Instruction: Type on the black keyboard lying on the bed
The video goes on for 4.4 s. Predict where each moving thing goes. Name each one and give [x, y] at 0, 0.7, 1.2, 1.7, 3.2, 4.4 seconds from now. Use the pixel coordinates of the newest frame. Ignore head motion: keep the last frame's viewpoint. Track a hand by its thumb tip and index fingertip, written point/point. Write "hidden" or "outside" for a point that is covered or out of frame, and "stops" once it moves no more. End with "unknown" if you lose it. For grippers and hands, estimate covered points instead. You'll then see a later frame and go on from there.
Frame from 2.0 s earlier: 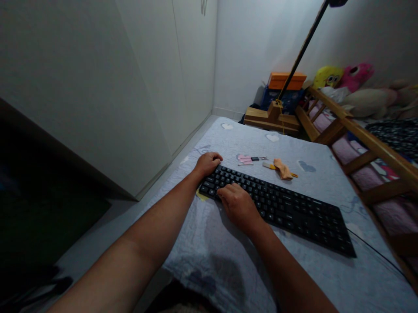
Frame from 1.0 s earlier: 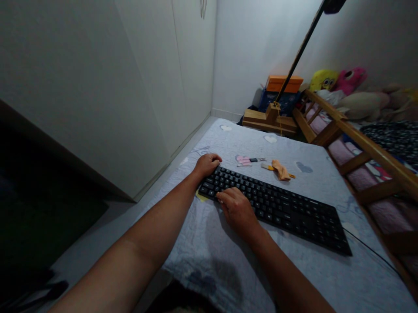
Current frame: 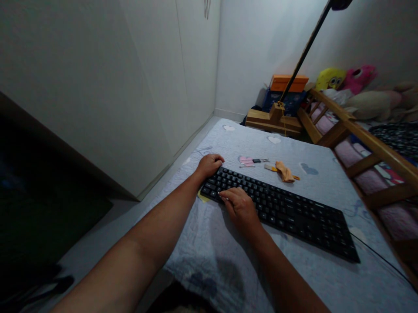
white cotton swab: [225, 197] [224, 199] [224, 195] [222, 200] [226, 202] [234, 203]
right hand: [224, 196]/[217, 198] [222, 198]/[216, 200] [224, 195]/[217, 196] [223, 200]/[216, 202] [226, 200]/[220, 202] [235, 202]/[230, 206]

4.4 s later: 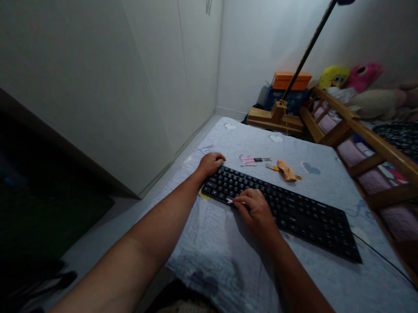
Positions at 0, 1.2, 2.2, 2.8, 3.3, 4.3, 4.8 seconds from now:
white cotton swab: [235, 202] [245, 204] [260, 209] [265, 211] [266, 210] [253, 206] [245, 203]
right hand: [236, 201]/[231, 204] [245, 203]/[241, 208] [259, 207]/[258, 214] [264, 209]/[262, 216] [265, 209]/[262, 215] [252, 204]/[249, 211] [244, 201]/[241, 208]

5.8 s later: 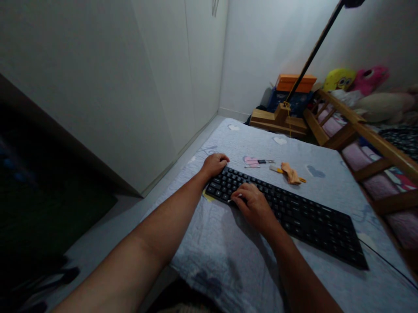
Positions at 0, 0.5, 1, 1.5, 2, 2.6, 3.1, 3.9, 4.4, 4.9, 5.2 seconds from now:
white cotton swab: [235, 198] [238, 194] [238, 195] [238, 193] [236, 192] [232, 192] [231, 196] [228, 197] [228, 196] [231, 189] [229, 189]
right hand: [233, 196]/[231, 202] [234, 194]/[231, 198] [234, 195]/[231, 200] [235, 193]/[231, 198] [233, 192]/[229, 196] [229, 192]/[224, 195] [226, 194]/[222, 198] [227, 196]/[222, 199] [226, 195]/[223, 199] [227, 190]/[224, 193] [226, 189]/[222, 193]

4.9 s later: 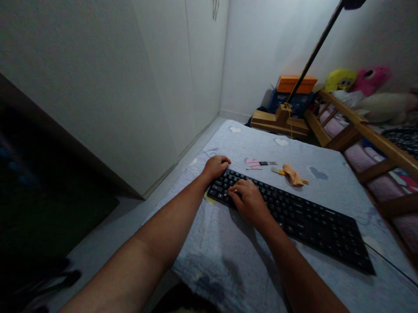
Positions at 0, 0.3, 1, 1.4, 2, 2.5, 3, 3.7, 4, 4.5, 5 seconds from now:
white cotton swab: [233, 191] [231, 191] [227, 191] [229, 192] [231, 193] [226, 192] [223, 193] [224, 194] [225, 192] [224, 195] [224, 196]
right hand: [229, 192]/[226, 196] [228, 191]/[224, 195] [225, 191]/[220, 195] [227, 192]/[223, 195] [229, 192]/[224, 196] [224, 191]/[219, 194] [222, 192]/[217, 196] [221, 194]/[216, 197] [222, 192]/[217, 194] [221, 194]/[216, 198] [221, 195]/[217, 198]

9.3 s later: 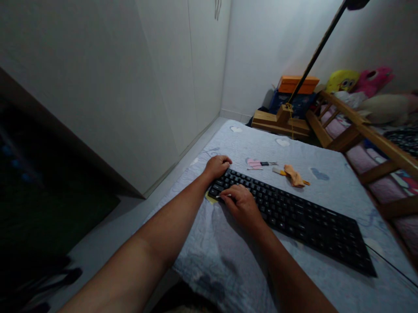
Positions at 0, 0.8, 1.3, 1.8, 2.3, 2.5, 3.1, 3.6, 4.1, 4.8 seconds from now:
white cotton swab: [223, 197] [224, 196] [221, 196] [216, 194] [215, 190] [218, 189] stops
right hand: [223, 196]/[219, 199] [221, 195]/[217, 198] [218, 194]/[213, 198] [212, 194]/[209, 197] [214, 189]/[210, 192] [215, 188]/[211, 190] [217, 188]/[213, 192] [215, 186]/[210, 190] [217, 185]/[212, 186] [216, 186]/[211, 190]

